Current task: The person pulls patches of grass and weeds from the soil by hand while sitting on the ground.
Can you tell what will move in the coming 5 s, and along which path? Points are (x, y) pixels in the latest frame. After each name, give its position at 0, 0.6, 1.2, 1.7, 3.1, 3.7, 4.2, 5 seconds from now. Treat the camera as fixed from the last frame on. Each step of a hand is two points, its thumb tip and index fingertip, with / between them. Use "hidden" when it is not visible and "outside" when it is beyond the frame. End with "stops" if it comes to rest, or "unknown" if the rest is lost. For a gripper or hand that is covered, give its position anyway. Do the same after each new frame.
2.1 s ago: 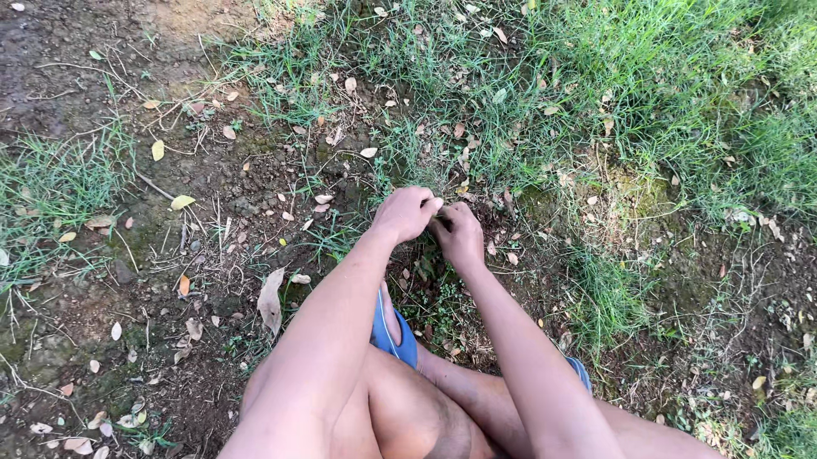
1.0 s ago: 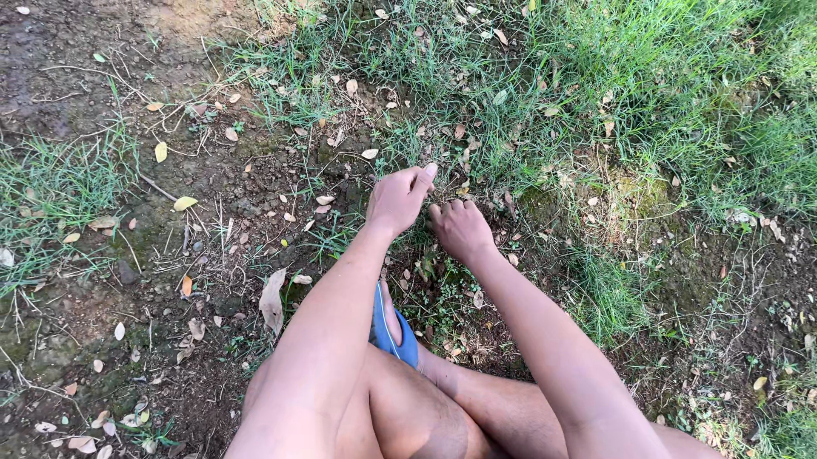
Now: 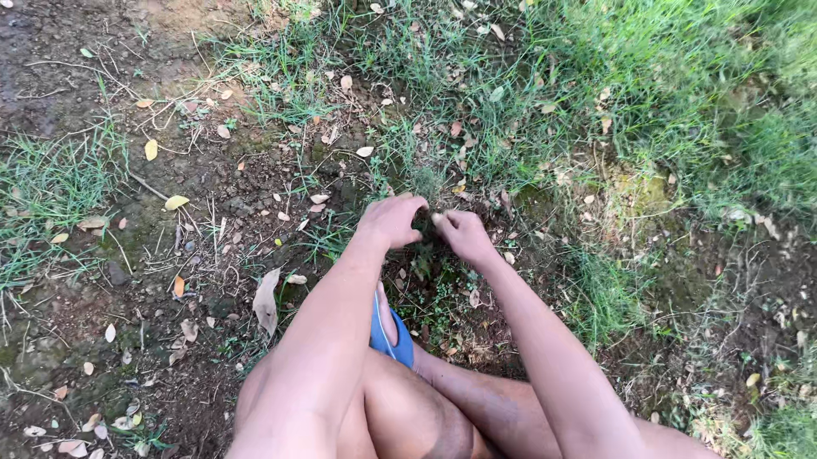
left hand: (419, 234)/(425, 212) (414, 211)/(411, 216) (413, 218)/(404, 226) (409, 221)/(409, 225) (438, 255)/(399, 249) (427, 234)/(418, 246) (462, 226)/(461, 231) (534, 338)/(534, 313)
right hand: (440, 223)/(440, 236) (436, 232)/(428, 218) (421, 224)/(432, 227) (427, 224)/(435, 233) (616, 365)/(611, 320) (663, 342)/(641, 309) (694, 332)/(672, 297) (687, 337)/(672, 328)

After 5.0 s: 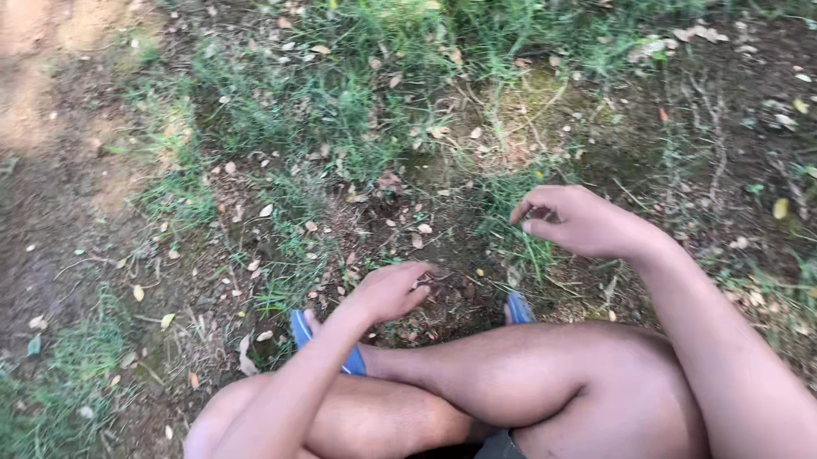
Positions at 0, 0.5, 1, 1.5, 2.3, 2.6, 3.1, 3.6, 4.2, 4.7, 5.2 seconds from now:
handful of grass and weeds: hidden hidden hidden hidden hidden hidden hidden (283, 216) hidden hidden (306, 226)
left hand: (427, 292)/(431, 268) (320, 220)/(350, 199) (318, 201)/(304, 211) (303, 212)/(308, 223) (293, 194)/(285, 204) (302, 197)/(304, 218) (270, 193)/(271, 214) (316, 256)/(302, 232) (349, 247)/(317, 261) (332, 245)/(337, 262) (310, 231)/(304, 220)
right hand: (523, 226)/(515, 223) (524, 217)/(512, 200) (517, 213)/(508, 196) (520, 215)/(509, 198) (517, 213)/(506, 197) (514, 214)/(505, 196) (518, 216)/(507, 199) (521, 215)/(510, 197) (518, 221)/(509, 202) (527, 220)/(518, 203) (530, 220)/(522, 202)

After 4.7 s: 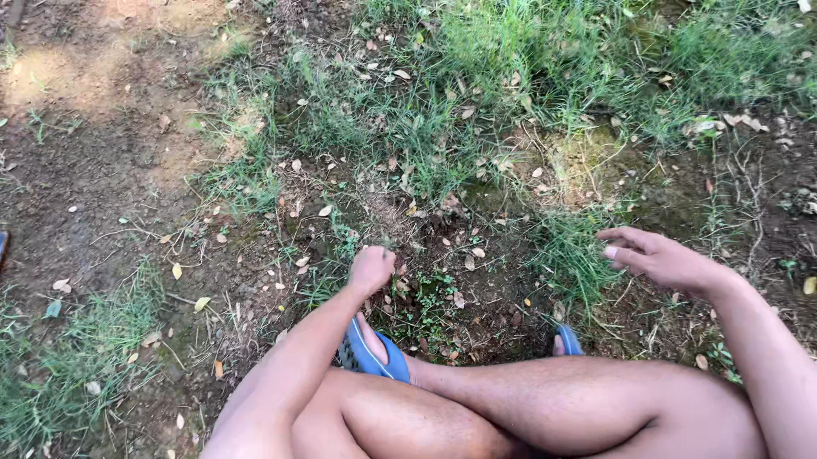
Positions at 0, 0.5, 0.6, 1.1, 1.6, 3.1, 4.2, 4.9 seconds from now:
handful of grass and weeds: hidden (374, 230) (387, 244) (374, 239) (360, 233) (353, 243) (276, 255) (340, 288)
left hand: (389, 253)/(390, 270) (380, 235)/(371, 224) (376, 255)/(385, 249) (382, 263)/(380, 271) (385, 238)/(360, 260) (366, 256)/(361, 269) (288, 251)/(292, 255) (324, 303)/(333, 293)
right hand: (606, 254)/(592, 239) (612, 254)/(598, 239) (613, 254)/(599, 238) (613, 255)/(599, 239) (612, 253)/(597, 239) (611, 261)/(603, 246) (619, 239)/(604, 242) (619, 246)/(604, 243)

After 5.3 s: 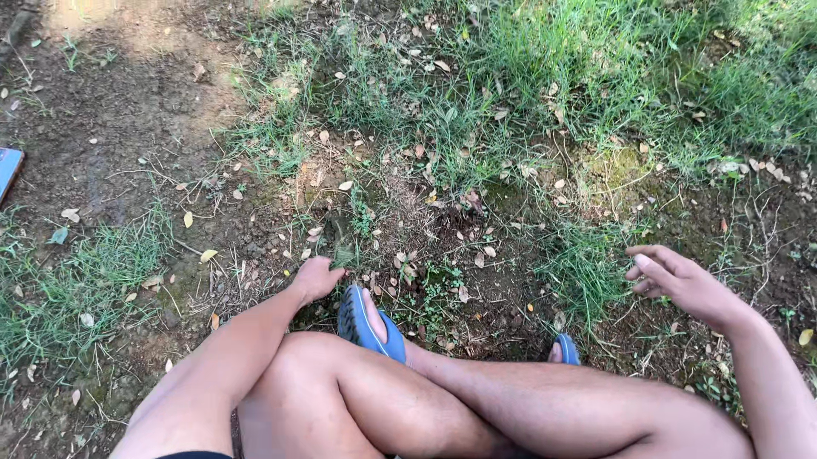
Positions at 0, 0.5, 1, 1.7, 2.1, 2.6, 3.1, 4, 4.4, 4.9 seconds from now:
pile of loose green grass: (581, 270) (581, 270) (581, 270) (581, 270) (581, 270) (581, 270) (581, 270) (581, 270) (591, 257) (580, 254)
handful of grass and weeds: (341, 259) (342, 217) (404, 268) (458, 226) (485, 247) (488, 247) (492, 247) hidden hidden hidden
left hand: (342, 270)/(337, 283) (360, 233)/(362, 233) (392, 253)/(392, 259) (479, 241)/(477, 235) (502, 269)/(507, 256) (516, 266)/(504, 270) (515, 267)/(512, 257) (621, 272)/(597, 261) (585, 251)/(592, 222) (599, 276)/(584, 267)
right hand: (641, 262)/(624, 253) (611, 268)/(616, 213) (597, 279)/(611, 202) (557, 291)/(536, 239) (528, 309)/(506, 261) (520, 314)/(503, 265) (518, 316)/(504, 267) (680, 294)/(682, 279) (565, 283)/(617, 242) (568, 279)/(573, 264)

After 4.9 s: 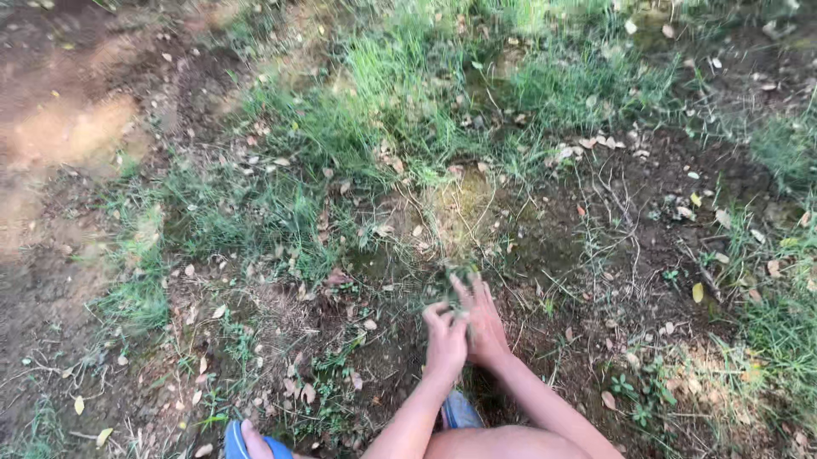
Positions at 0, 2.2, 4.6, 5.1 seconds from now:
pile of loose green grass: (449, 293) outside hidden hidden
left hand: (461, 315)/(450, 308) (354, 334)/(357, 325) unknown
right hand: (446, 324)/(445, 307) outside (103, 245)/(124, 291) (118, 279)/(151, 293)

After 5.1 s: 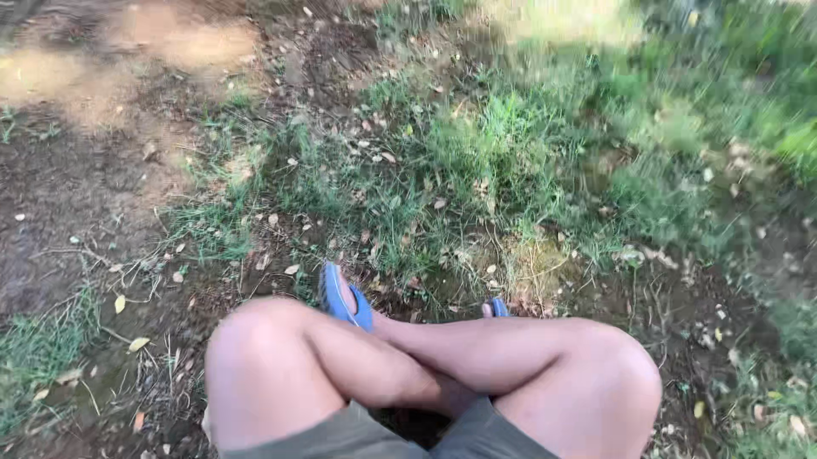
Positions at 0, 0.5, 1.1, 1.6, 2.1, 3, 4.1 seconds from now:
small tuft of grass: hidden hidden (413, 217) (413, 217) (413, 217) hidden (402, 234)
right hand: (312, 259)/(308, 272) (342, 256)/(318, 288) (342, 210)/(333, 234) (444, 284)/(441, 286) (425, 261)/(417, 241) (419, 268)/(414, 261) (418, 267)/(422, 263)

